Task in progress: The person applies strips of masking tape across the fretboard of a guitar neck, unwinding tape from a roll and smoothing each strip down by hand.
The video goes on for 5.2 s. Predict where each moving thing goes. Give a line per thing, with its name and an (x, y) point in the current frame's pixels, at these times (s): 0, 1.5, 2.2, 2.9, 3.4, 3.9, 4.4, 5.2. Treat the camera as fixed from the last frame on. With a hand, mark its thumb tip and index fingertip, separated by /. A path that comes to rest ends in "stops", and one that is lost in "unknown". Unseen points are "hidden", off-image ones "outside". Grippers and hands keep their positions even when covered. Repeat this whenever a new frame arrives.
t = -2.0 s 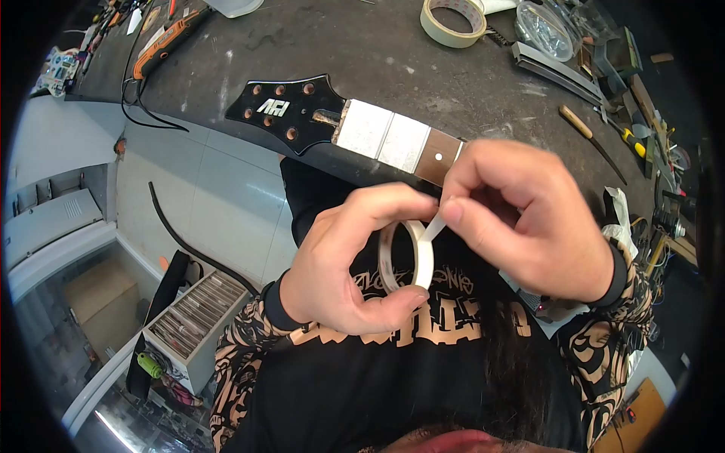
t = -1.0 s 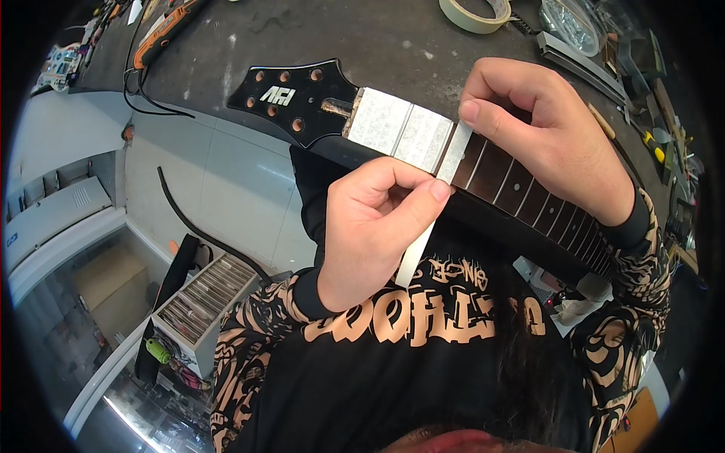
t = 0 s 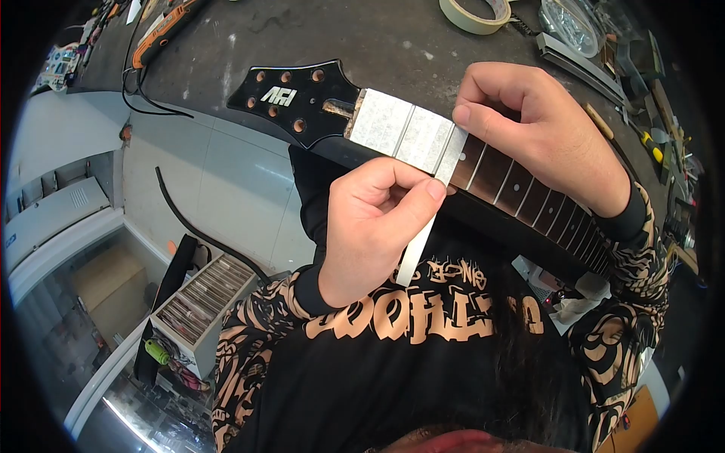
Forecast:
narrow white masking tape roll: (413, 249) (416, 229) (419, 220) (421, 226) (428, 270) (419, 287) (430, 255) (426, 254)
left hand: (437, 186)/(440, 191) (428, 179)/(433, 179) (429, 178)/(426, 170) (414, 176)/(413, 174) (441, 275)/(471, 257) (457, 269)/(442, 233) (446, 201)/(448, 201) (445, 194)/(445, 200)
right hand: (458, 114)/(478, 126) (457, 119)/(462, 124) (457, 135)/(455, 128) (457, 166)/(454, 127) (458, 277)/(464, 249) (490, 178)/(502, 180) (481, 124)/(490, 129) (479, 123)/(486, 129)

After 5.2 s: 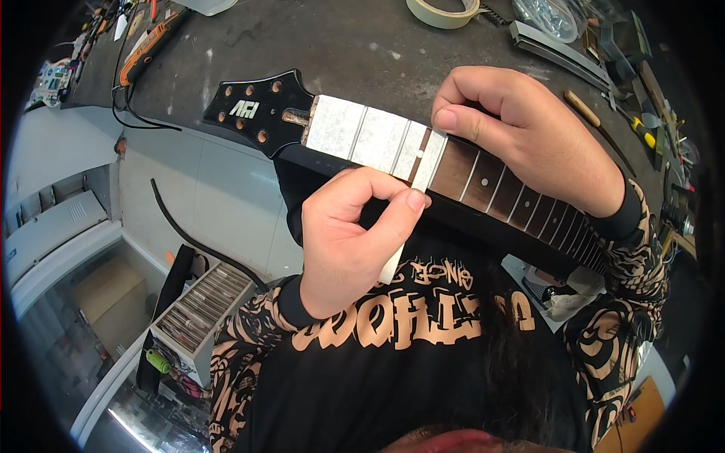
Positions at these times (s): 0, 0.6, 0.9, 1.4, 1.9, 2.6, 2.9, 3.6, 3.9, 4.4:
narrow white masking tape roll: (393, 256) (393, 256) (392, 257) (402, 238) (418, 228) (422, 225) (379, 240) (398, 272) (392, 269) (385, 252)
left hand: (409, 194)/(411, 201) (410, 197)/(410, 200) (414, 203)/(412, 206) (415, 194)/(409, 189) (407, 191)/(408, 184) (399, 190)/(395, 190) (372, 216)/(360, 204) (414, 277)/(451, 244) (408, 229)/(409, 210) (406, 190)/(413, 197)
right hand: (437, 118)/(449, 124) (436, 122)/(449, 126) (435, 121)/(449, 127) (429, 123)/(438, 133) (442, 190)/(429, 137) (441, 177)/(422, 137) (428, 178)/(422, 129) (423, 272)/(428, 256) (445, 154)/(454, 153) (434, 121)/(443, 111)

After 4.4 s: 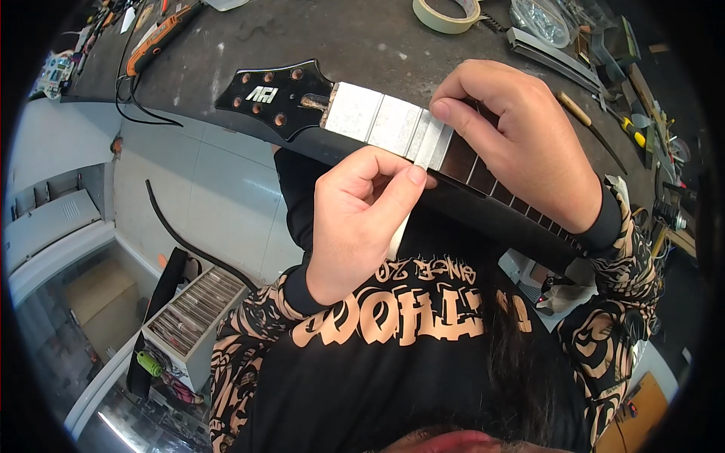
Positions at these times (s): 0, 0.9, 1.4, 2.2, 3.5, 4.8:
narrow white masking tape roll: (398, 232) (411, 208) (335, 206) (295, 191) (433, 230) (429, 229)
guitar with black headstock: (431, 140) (431, 140) (434, 139) (374, 104) (437, 126) (437, 126)
left hand: (419, 172)/(424, 180) (412, 173)/(407, 167) (312, 170)/(315, 161) (262, 153)/(276, 144) (446, 174)/(453, 177) (441, 169)/(449, 182)
right hand: (444, 109)/(452, 101) (438, 165)/(424, 104) (452, 171)/(429, 69) (378, 134)/(335, 41) (473, 101)/(484, 106) (463, 99)/(475, 109)

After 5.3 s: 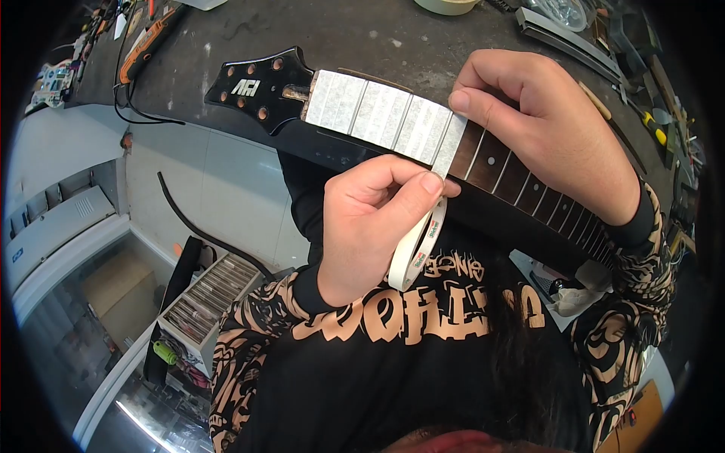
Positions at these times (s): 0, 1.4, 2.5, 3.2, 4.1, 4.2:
narrow white masking tape roll: (417, 245) (441, 219) (434, 252) (439, 237) (433, 241) (432, 242)
left hand: (430, 177)/(441, 192) (430, 171)/(422, 170) (437, 258)/(483, 233) (448, 190)/(453, 190) stops
right hand: (457, 97)/(475, 107) (465, 163)/(462, 123) (467, 265)/(474, 237) (482, 107)/(493, 112) (480, 109)/(489, 116) (480, 107)/(489, 117)

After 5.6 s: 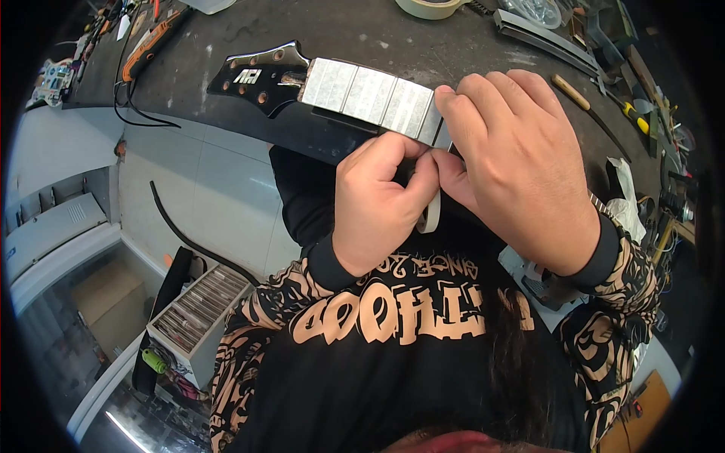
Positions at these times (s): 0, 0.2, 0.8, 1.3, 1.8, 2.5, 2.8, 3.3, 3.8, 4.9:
narrow white masking tape roll: (429, 206) (426, 210) (408, 247) (401, 238) (409, 220) (416, 205) (425, 206) (402, 230) (382, 225) (388, 245)
guitar with black headstock: (408, 110) (408, 110) (408, 110) (408, 110) (408, 110) (408, 110) (408, 110) (408, 110) (408, 110) (433, 118)
left hand: (428, 161)/(423, 157) (422, 157)/(419, 159) (415, 250)/(448, 212) (426, 175)/(432, 173) (426, 157)/(434, 162) (420, 155)/(421, 155) (425, 160)/(418, 157) (382, 187)/(390, 176) (363, 200)/(372, 180) (393, 240)/(403, 202)
right hand: (463, 148)/(450, 95) (463, 147)/(448, 97) (435, 240)/(442, 214) (459, 104)/(471, 103) (453, 88)/(463, 90) (448, 130)/(450, 88) (452, 148)/(442, 93) (439, 147)/(448, 106) (456, 201)/(468, 140) (585, 237)/(604, 195)

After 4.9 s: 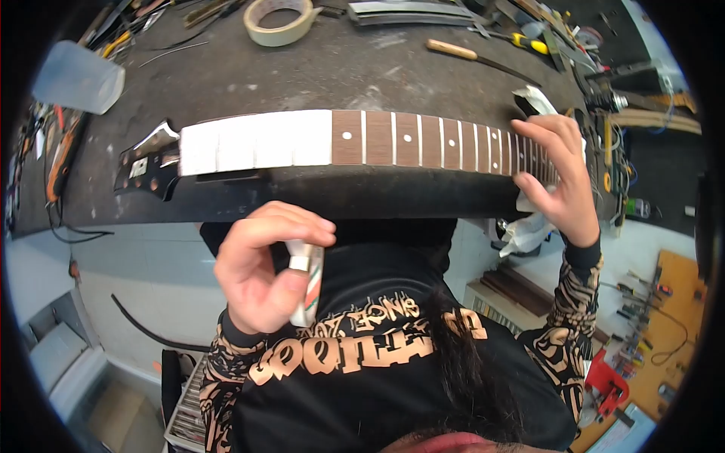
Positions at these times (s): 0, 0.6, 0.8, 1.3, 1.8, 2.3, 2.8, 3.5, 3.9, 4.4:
narrow white masking tape roll: (306, 281) (365, 272) (360, 266) (349, 228) (345, 229) (347, 231) (346, 232) (349, 228) (354, 222) (360, 215)
left hand: (309, 274)/(303, 232) (392, 286)/(403, 185) (371, 232)/(366, 220) (343, 176)/(344, 175) (340, 176)/(344, 176) (339, 179)/(343, 179) (338, 182)/(343, 179) (342, 179)/(342, 174) (342, 177)/(339, 165) (340, 175)/(335, 170)
right hand: (522, 177)/(522, 127) (410, 237)/(423, 227) (375, 142)/(394, 141) (335, 94)/(355, 97) (334, 99)/(358, 106) (331, 100)/(353, 108) (333, 102)/(356, 108) (340, 106)/(354, 104) (341, 121)/(352, 120) (364, 158)/(343, 108)

